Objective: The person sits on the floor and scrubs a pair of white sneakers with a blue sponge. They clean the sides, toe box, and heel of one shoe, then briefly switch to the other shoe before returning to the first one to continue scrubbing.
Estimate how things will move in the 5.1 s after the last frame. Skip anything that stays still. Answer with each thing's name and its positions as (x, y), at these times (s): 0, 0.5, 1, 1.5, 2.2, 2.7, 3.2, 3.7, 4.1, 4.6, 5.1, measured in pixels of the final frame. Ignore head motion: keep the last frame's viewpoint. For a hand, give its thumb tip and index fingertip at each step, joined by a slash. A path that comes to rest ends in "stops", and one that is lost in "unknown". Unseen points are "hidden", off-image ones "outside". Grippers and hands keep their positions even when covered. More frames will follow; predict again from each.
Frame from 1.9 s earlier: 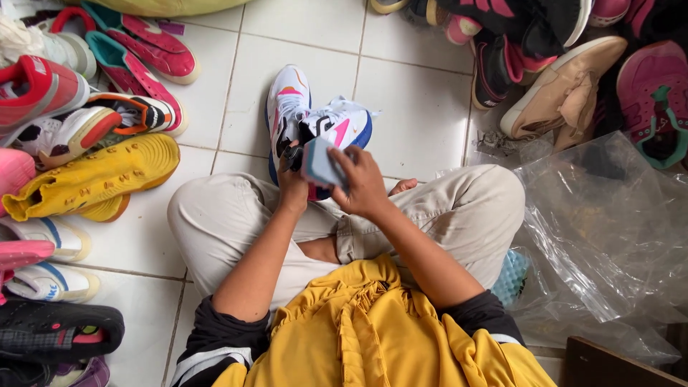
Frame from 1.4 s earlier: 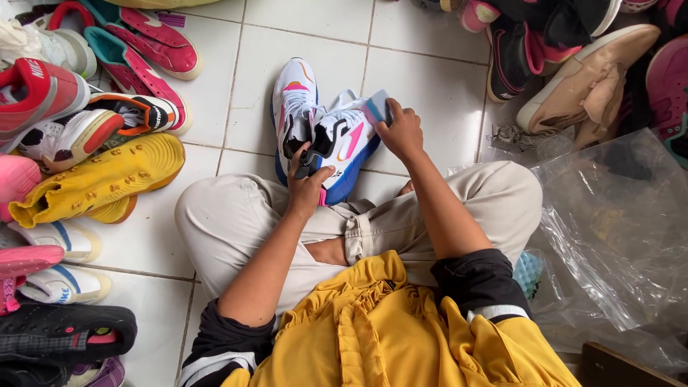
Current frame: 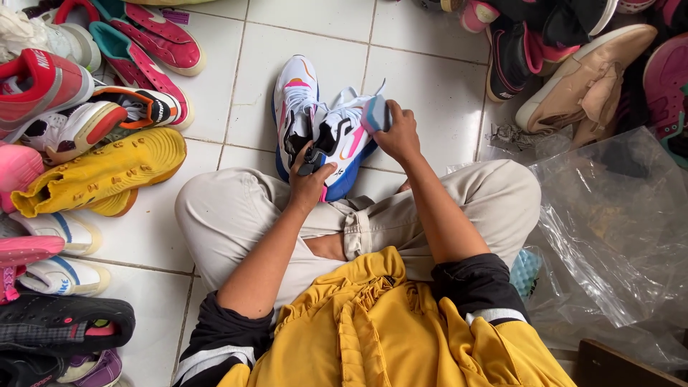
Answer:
blue and pink sponge: (375, 115) (387, 114) (349, 147) (380, 106) (376, 121) (364, 128) (408, 107) (401, 123) (370, 131) (337, 147) (363, 136)
white sneaker with blue sole and pink accents: (344, 147) (350, 143) (361, 133) (356, 149) (353, 141) (358, 143) (358, 131) (359, 116) (354, 113) (401, 108) (401, 108)
left hand: (336, 164)/(313, 143) (344, 174)/(326, 140) (356, 177)/(367, 167) (362, 185)/(371, 175) (354, 182)/(365, 173) (363, 185)/(376, 175) (360, 177)/(357, 172) (372, 148)/(357, 139) (374, 187)/(365, 151) (317, 167)/(299, 150) (311, 159)/(304, 151)
right hand: (378, 138)/(387, 103) (383, 122)/(401, 108) (360, 163)/(362, 125) (383, 123)/(393, 100) (375, 141)/(397, 110) (367, 148)/(375, 118) (401, 116)/(427, 103) (391, 141)/(427, 115) (367, 153)/(391, 118) (333, 168)/(359, 128) (348, 153)/(375, 129)

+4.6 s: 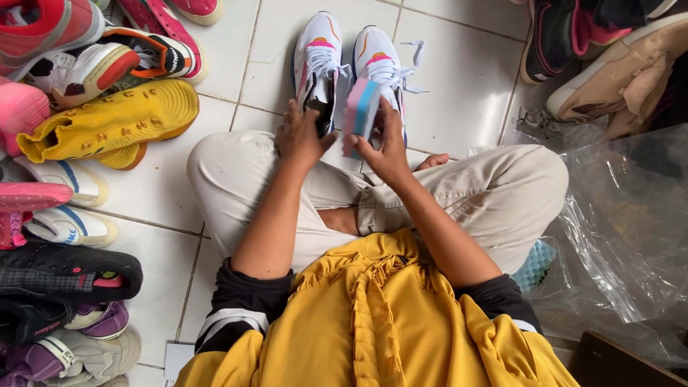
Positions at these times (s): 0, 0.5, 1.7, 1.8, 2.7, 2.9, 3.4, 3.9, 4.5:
blue and pink sponge: (361, 114) (388, 105) (395, 99) (401, 93) (406, 78) (403, 81) (341, 91) (369, 42) (394, 35)
white sneaker with blue sole and pink accents: (317, 70) (322, 75) (357, 96) (357, 93) (360, 70) (358, 70) (348, 97) (335, 95) (345, 94)
left hand: (335, 134)/(317, 114) (329, 125)/(322, 116) (350, 130)/(344, 114) (352, 131)/(347, 120) (352, 128)/(340, 98) (345, 115)/(329, 94) (319, 111)/(299, 89) (314, 89)/(296, 93) (333, 94)/(312, 96)
right hand: (355, 136)/(387, 95) (370, 121)/(402, 98) (382, 122)/(423, 101) (383, 117)/(425, 96) (388, 100)/(430, 75) (387, 104)/(427, 72) (341, 117)/(350, 71) (365, 58)/(387, 25) (390, 46)/(415, 22)

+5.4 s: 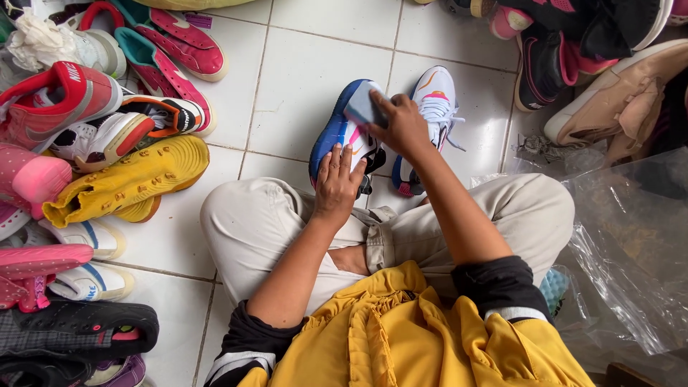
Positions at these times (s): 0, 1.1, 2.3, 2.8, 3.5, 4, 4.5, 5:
blue and pink sponge: (365, 105) (361, 92) (379, 101) (361, 145) (389, 111) (403, 107) (363, 129) (410, 104)
white sneaker with blue sole and pink accents: (344, 138) (340, 138) (340, 135) (350, 144) (344, 152) (350, 153) (342, 149) (357, 120)
left hand: (356, 170)/(364, 160) (351, 171)/(361, 160) (349, 184)/(351, 165) (335, 151)/(324, 142) (327, 145)/(314, 145) (324, 143)/(294, 142) (316, 135)/(303, 147) (347, 124)/(323, 106)
right hand: (367, 127)/(372, 91) (366, 117)/(371, 79) (379, 115)/(392, 91) (369, 170)/(378, 129) (391, 131)/(401, 98) (397, 121)/(417, 95) (362, 153)/(373, 119) (410, 106)/(427, 93)

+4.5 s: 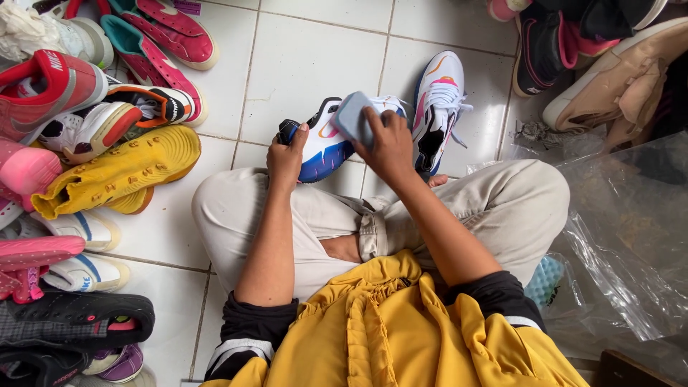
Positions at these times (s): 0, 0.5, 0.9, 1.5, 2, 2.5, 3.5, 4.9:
blue and pink sponge: (355, 118) (403, 92) (361, 110) (372, 63) (336, 97) (369, 62) (365, 132) (395, 84)
white sneaker with blue sole and pink accents: (333, 139) (348, 109) (351, 107) (350, 116) (348, 113) (349, 118) (348, 136) (344, 129)
left hand: (306, 125)/(294, 137) (337, 113)/(313, 95) (366, 140)/(366, 138) (366, 153)/(363, 154) (365, 150)/(363, 156) (364, 154)/(361, 159) (334, 141)/(321, 131) (327, 140)/(315, 126)
right hand: (354, 142)/(364, 107) (402, 93)/(420, 80) (369, 131)/(375, 95) (375, 81)/(384, 54) (342, 117)/(350, 82) (368, 83)/(382, 55) (365, 157)/(376, 121) (390, 100)/(408, 79)

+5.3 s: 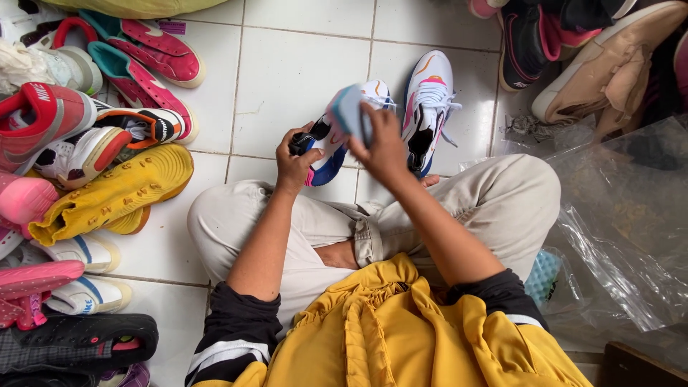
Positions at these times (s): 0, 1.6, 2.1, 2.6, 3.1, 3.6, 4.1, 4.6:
blue and pink sponge: (349, 115) (362, 102) (363, 101) (366, 100) (365, 103) (365, 95) (324, 124) (366, 74)
white sneaker with blue sole and pink accents: (337, 133) (343, 151) (343, 151) (343, 151) (343, 151) (350, 150) (347, 123) (337, 131)
right hand: (348, 135)/(364, 102) (362, 121)/(370, 94) (361, 118)/(367, 91) (363, 120)/(372, 92) (362, 120)/(379, 89) (371, 116)/(367, 86) (333, 141)/(326, 114) (369, 94)/(373, 64)

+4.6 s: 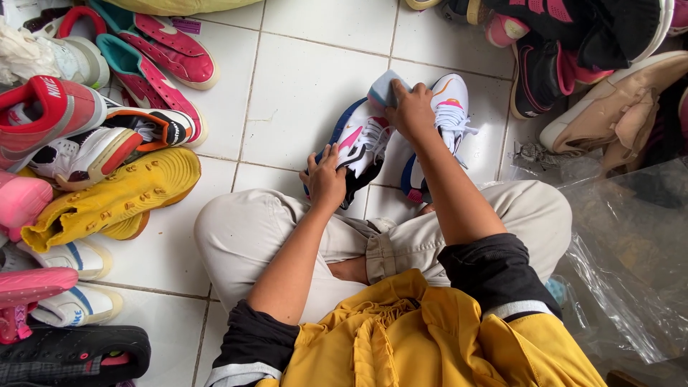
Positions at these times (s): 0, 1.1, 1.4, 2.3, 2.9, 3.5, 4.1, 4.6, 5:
blue and pink sponge: (387, 90) (395, 162) (391, 165) (355, 174) (411, 125) (350, 144) (408, 113) (473, 174) (452, 177)
white sneaker with blue sole and pink accents: (355, 145) (359, 145) (360, 146) (364, 156) (350, 154) (356, 151) (352, 149) (372, 158) (372, 138)
left hand: (342, 169)/(336, 147) (343, 168)/(326, 151) (357, 205)/(345, 183) (332, 158)/(301, 145) (315, 147)/(308, 151) (306, 141)/(309, 151) (317, 136)/(306, 142) (344, 153)/(331, 159) (332, 136)/(310, 138)
right hand: (388, 110)/(395, 81) (397, 157)/(408, 148) (388, 163)/(403, 149) (358, 195)/(367, 157) (401, 142)/(422, 119) (349, 164)/(357, 133) (403, 129)/(418, 106) (469, 186)/(469, 165) (457, 183)/(449, 164)

